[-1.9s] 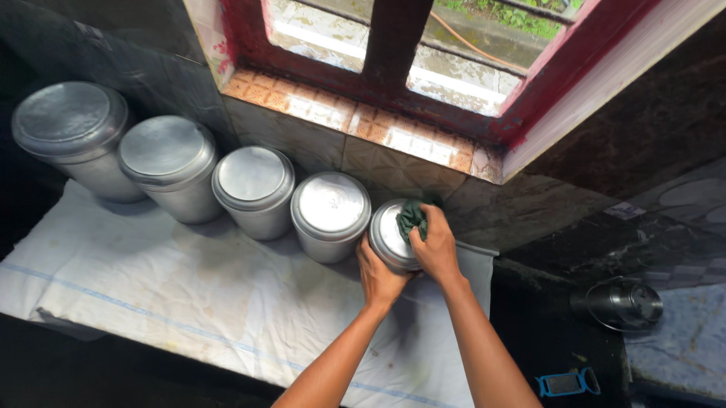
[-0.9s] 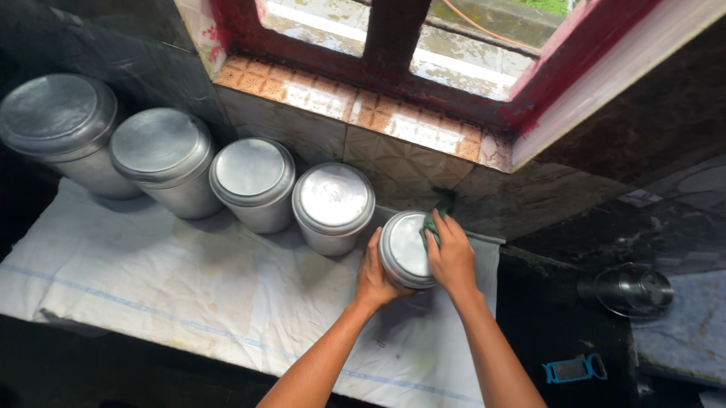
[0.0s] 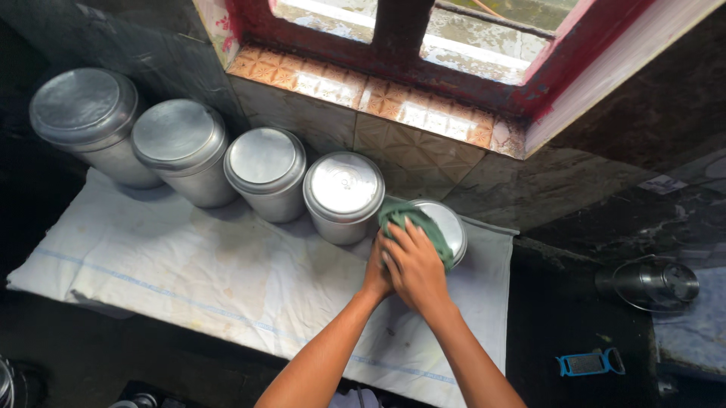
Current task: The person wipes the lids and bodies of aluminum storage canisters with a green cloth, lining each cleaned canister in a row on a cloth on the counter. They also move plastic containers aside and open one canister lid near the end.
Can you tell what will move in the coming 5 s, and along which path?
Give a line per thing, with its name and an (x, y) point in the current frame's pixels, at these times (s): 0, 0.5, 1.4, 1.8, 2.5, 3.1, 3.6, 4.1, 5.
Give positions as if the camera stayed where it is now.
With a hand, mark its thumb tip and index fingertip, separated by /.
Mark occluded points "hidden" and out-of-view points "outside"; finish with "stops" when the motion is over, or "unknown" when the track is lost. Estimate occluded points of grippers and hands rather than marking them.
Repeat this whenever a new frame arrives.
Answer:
green cloth: (415, 224) (434, 225) (430, 206) (404, 220) (389, 222) (396, 212) (390, 226) (432, 228) (447, 228)
small shiny-lidded aluminum canister: (433, 238) (420, 242) (419, 236) (430, 233) (432, 232) (429, 225) (420, 231) (411, 234) (413, 235)
left hand: (416, 263)/(400, 225) (430, 281)/(387, 218) (429, 275)/(385, 213) (418, 267)/(396, 230) (422, 272)/(399, 221) (410, 261)/(401, 213) (397, 253)/(394, 219) (416, 272)/(389, 202) (413, 277)/(379, 207)
right hand: (386, 256)/(384, 240) (430, 217)/(440, 205) (429, 202)/(437, 193) (383, 252)/(378, 230) (391, 238)/(391, 213) (386, 242)/(381, 220) (371, 250)/(366, 232) (426, 242)/(434, 222) (453, 213)/(440, 217)

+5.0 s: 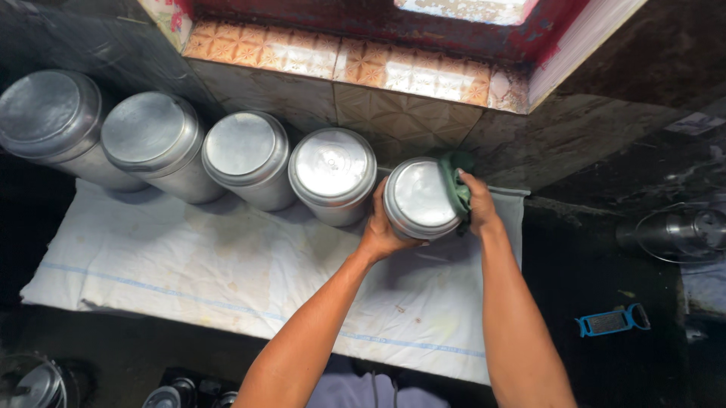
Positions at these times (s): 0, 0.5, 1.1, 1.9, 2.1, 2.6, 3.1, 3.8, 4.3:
green cloth: (457, 190) (457, 210) (452, 196) (434, 184) (431, 181) (423, 175) (428, 259) (452, 161) (401, 201)
small shiny-lidded aluminum canister: (422, 202) (423, 198) (421, 192) (422, 207) (420, 214) (421, 227) (419, 213) (432, 206) (457, 196)
left hand: (426, 244)/(384, 177) (424, 237)/(384, 171) (406, 168)/(389, 162) (404, 191)/(388, 176) (401, 200)/(389, 180) (402, 214)/(398, 189) (399, 193)/(394, 176) (414, 166)/(417, 157) (391, 213)/(382, 193)
right hand: (462, 174)/(449, 180) (465, 202)/(465, 196) (456, 186)/(463, 177) (446, 191)/(431, 188) (449, 188)/(432, 188) (427, 179)/(416, 186) (451, 230)/(440, 221) (427, 173)/(429, 151) (420, 208)/(408, 181)

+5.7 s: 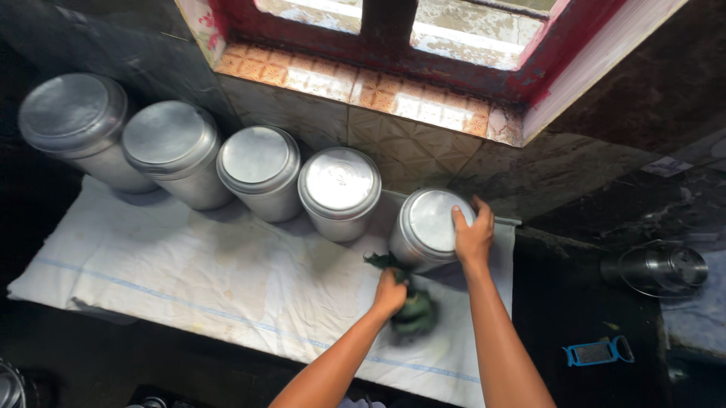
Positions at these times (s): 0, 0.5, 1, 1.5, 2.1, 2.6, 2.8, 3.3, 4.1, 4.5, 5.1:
green cloth: (411, 304) (382, 254) stops
small shiny-lidded aluminum canister: (432, 230) (436, 223) (430, 205) (446, 201) (426, 177) stops
small dull-lidded aluminum canister: hidden hidden hidden hidden hidden hidden hidden outside hidden hidden (698, 325)
left hand: (407, 276)/(401, 267) (427, 246)/(396, 209) (421, 225)/(390, 194) (445, 216)/(436, 208) (623, 263)/(610, 262) outside outside outside unknown
right hand: (455, 207)/(477, 197) (460, 220)/(461, 217) (454, 203)/(455, 200) (470, 209)/(487, 204) (644, 267)/(623, 262) outside outside unknown

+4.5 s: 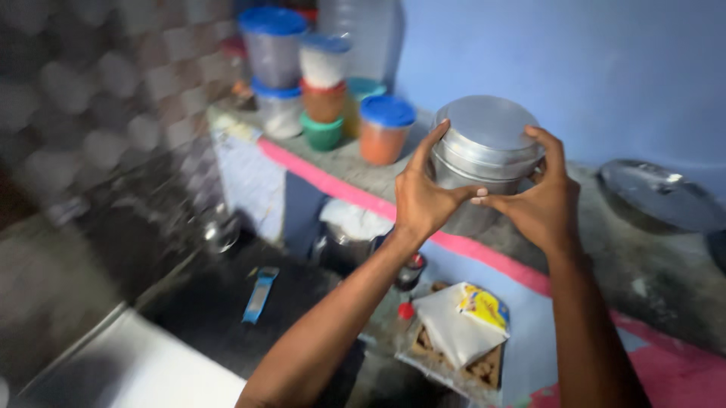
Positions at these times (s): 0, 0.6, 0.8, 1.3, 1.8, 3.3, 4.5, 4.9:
green cloth: outside outside outside outside outside (60, 390) outside (79, 385)
small dull-lidded aluminum canister: (484, 159) (233, 277) (168, 324) (116, 375) (94, 393) (84, 406) (96, 386) (85, 407)
left hand: (483, 191)/(444, 119) (263, 309)/(183, 271) (203, 346)/(124, 320) (152, 394)/(76, 389) outside (161, 382)/outside (140, 401)/outside (161, 396)/outside
right hand: (475, 195)/(529, 128) (263, 304)/(271, 234) (202, 347)/(208, 276) (155, 397)/(149, 329) outside/(128, 350) (62, 387)/(56, 350) outside (67, 363)/(75, 351)

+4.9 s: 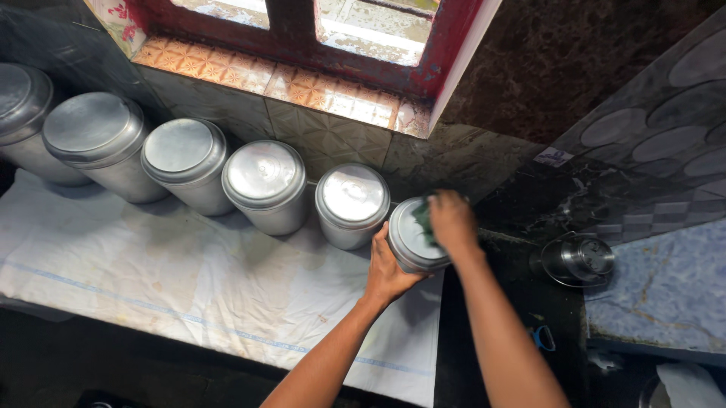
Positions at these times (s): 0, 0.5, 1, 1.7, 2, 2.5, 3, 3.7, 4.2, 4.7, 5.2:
green cloth: (427, 219) (437, 257) (460, 240) (442, 231) (441, 247) (451, 263) (422, 235) (451, 263) (439, 299) (465, 224) (414, 233)
small dull-lidded aluminum canister: (419, 237) (424, 235) (437, 225) (428, 267) (425, 275) (419, 268) (412, 269) (413, 270) (445, 253) (441, 235) (438, 231)
left hand: (433, 276)/(385, 222) (409, 259)/(385, 222) (432, 234)/(427, 201) (434, 271)/(426, 234) (431, 280)/(424, 240) (424, 283)/(415, 244) (409, 284)/(403, 245) (402, 294)/(405, 255) (456, 245)/(448, 213) (430, 200)/(438, 187) (419, 243)/(403, 215)
right hand: (432, 197)/(438, 194) (416, 266)/(456, 256) (468, 233)/(475, 228) (440, 225)/(429, 224) (437, 234)/(419, 231) (446, 257)/(435, 258) (422, 230)/(414, 226) (448, 247)/(431, 251) (441, 286)/(426, 276) (468, 224)/(477, 214) (441, 234)/(442, 199)

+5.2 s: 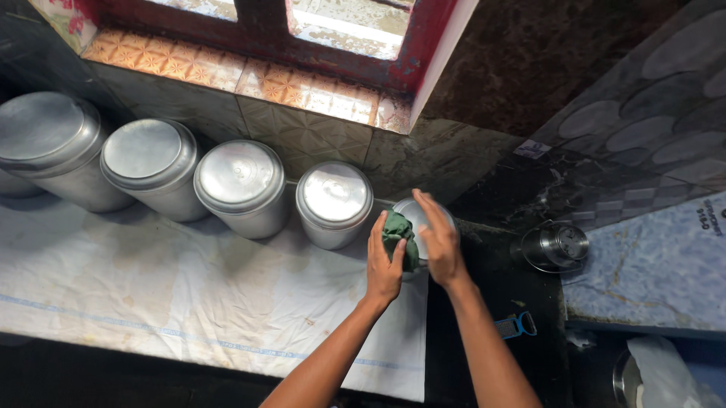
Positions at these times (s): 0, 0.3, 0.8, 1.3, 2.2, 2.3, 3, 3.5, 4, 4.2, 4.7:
green cloth: (398, 236) (374, 250) (371, 253) (391, 269) (383, 243) (385, 239) (380, 197) (314, 189) (274, 148) (261, 150) (227, 154)
small dull-lidded aluminum canister: (421, 229) (410, 238) (408, 236) (408, 234) (401, 222) stops
left hand: (401, 241)/(384, 213) (370, 256)/(362, 241) (375, 255)/(372, 244) (402, 280)/(369, 242) (369, 256)/(365, 231) (386, 247)/(379, 230) (355, 230)/(294, 181) (345, 231)/(313, 188) (266, 211)/(219, 175) (255, 212)/(222, 177) (196, 187)/(150, 168)
right hand: (423, 230)/(423, 195) (425, 226)/(435, 201) (418, 229)/(429, 200) (419, 225)/(443, 199) (409, 221)/(421, 194) (393, 246)/(389, 217) (377, 187)/(389, 172) (314, 201)/(318, 179) (268, 159)/(273, 136) (230, 191)/(217, 162) (222, 127)/(230, 119)

